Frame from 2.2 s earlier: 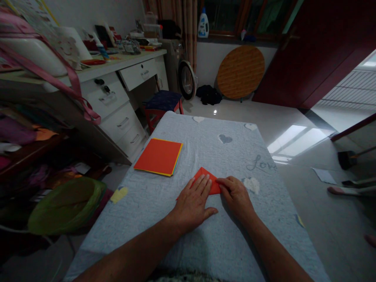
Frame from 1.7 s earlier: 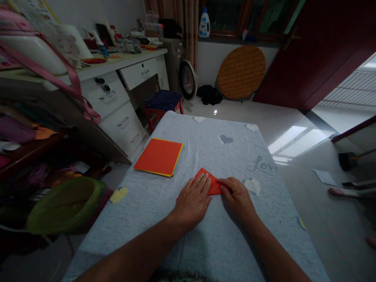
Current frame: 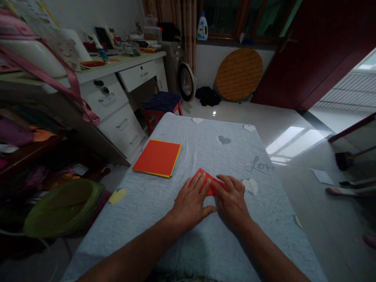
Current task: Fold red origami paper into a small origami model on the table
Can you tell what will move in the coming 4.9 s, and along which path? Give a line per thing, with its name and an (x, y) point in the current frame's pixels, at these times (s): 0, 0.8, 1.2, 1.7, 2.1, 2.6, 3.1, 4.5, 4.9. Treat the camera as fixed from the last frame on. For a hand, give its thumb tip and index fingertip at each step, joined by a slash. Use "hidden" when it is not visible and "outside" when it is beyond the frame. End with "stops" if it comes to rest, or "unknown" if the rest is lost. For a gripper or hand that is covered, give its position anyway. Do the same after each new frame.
left hand: (216, 209)/(210, 181) (192, 233)/(192, 196) (179, 233)/(173, 202) (194, 223)/(193, 198) (184, 225)/(181, 202) (183, 229)/(175, 204) (196, 220)/(197, 199) (188, 217)/(188, 201) (186, 204)/(184, 186)
right hand: (218, 190)/(211, 183) (209, 197)/(205, 193) (201, 212)/(195, 194) (199, 216)/(195, 195) (219, 212)/(217, 193) (233, 208)/(231, 194) (227, 205)/(225, 193) (222, 211)/(219, 194) (231, 196)/(229, 182)

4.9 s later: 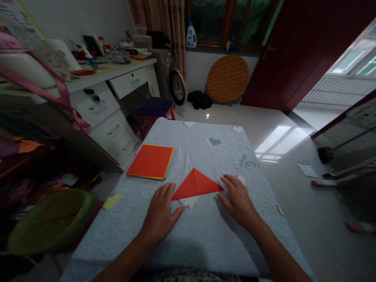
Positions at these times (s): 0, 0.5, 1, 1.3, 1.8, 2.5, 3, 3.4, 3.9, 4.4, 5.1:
creased red origami paper sheet: (196, 184) (196, 187) (198, 181) (195, 183) (194, 184) (195, 189) (195, 190) stops
left hand: (180, 204)/(177, 187) (183, 198)/(184, 190) (184, 194)/(188, 194) (185, 197)/(191, 192) (186, 196)/(191, 195) (190, 202)/(195, 200) (188, 200)/(191, 199) (186, 196)/(185, 183) (183, 196)/(189, 189) (200, 236)/(202, 203) (200, 227)/(197, 196)
right hand: (221, 193)/(219, 180) (216, 187)/(211, 184) (216, 191)/(206, 186) (207, 204)/(197, 199) (211, 195)/(202, 193) (210, 201)/(203, 201) (209, 198)/(203, 197) (210, 194)/(208, 193) (211, 197)/(209, 179) stops

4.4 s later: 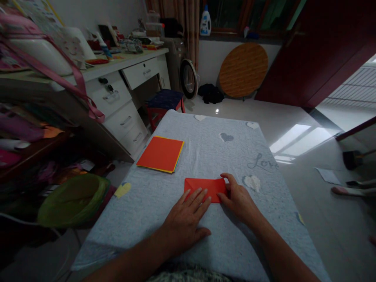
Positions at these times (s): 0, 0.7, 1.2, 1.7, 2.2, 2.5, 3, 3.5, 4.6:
left hand: (209, 234)/(212, 201) (209, 225)/(207, 193) (209, 225)/(208, 194) (209, 227)/(211, 196) (208, 227)/(211, 196) (208, 227)/(211, 196) (206, 225)/(211, 196) (203, 229)/(204, 193) (185, 225)/(188, 203)
right hand: (221, 194)/(219, 177) (221, 194)/(219, 178) (221, 193)/(219, 178) (224, 189)/(224, 178) (223, 190)/(224, 179) (224, 189)/(225, 179) (225, 201)/(213, 191) (210, 220)/(204, 196) (215, 223)/(214, 201)

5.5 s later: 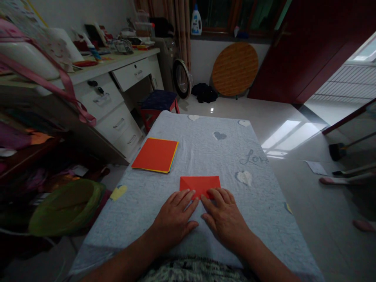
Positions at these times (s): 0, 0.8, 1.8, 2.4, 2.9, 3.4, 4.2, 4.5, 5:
creased red origami paper sheet: (200, 186) (197, 187) (203, 180) stops
left hand: (197, 220)/(199, 200) (189, 196)/(186, 170) (193, 190)/(199, 189) (191, 180)/(190, 164) (206, 203)/(214, 192) (207, 206)/(212, 190) (208, 206)/(209, 188) stops
right hand: (205, 212)/(201, 197) (205, 193)/(201, 173) (218, 193)/(207, 188) (222, 181)/(220, 186) (220, 181)/(220, 176) (223, 180)/(224, 172) (222, 181)/(225, 175) (223, 180)/(224, 179) (223, 183)/(220, 184)

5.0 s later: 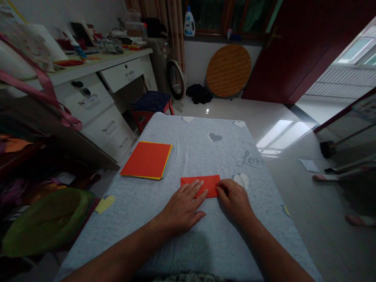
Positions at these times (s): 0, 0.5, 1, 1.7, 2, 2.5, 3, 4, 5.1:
left hand: (203, 214)/(207, 192) (201, 213)/(207, 193) (202, 213)/(208, 193) (202, 214)/(207, 193) (204, 213)/(208, 192) (200, 222)/(206, 192) (194, 222)/(195, 189) (186, 225)/(185, 203) (194, 193)/(194, 168)
right hand: (219, 188)/(217, 189) (221, 189)/(216, 188) (221, 188)/(216, 188) (220, 188)/(216, 189) (209, 200)/(200, 186) (203, 211)/(200, 188) (201, 212)/(198, 190) (217, 220)/(211, 196) (221, 182)/(218, 179)

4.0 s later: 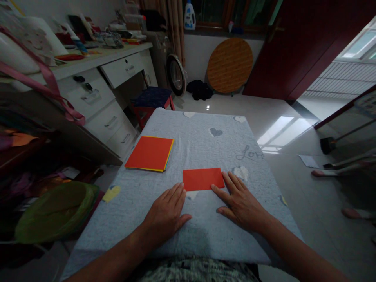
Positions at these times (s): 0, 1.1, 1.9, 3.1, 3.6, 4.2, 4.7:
creased red origami paper sheet: (203, 179) (205, 177) (206, 171) (200, 168) (204, 168) stops
left hand: (188, 213)/(187, 194) (196, 184)/(196, 161) (189, 175)/(194, 175) (192, 187)/(194, 185) (186, 180)/(191, 180) (200, 188)/(200, 191) (199, 179)/(198, 182)
right hand: (218, 209)/(212, 187) (221, 174)/(219, 172) (230, 178)/(228, 174) (219, 180)/(215, 180) (218, 183)/(215, 184) (223, 186)/(220, 186) (224, 186)/(222, 188)

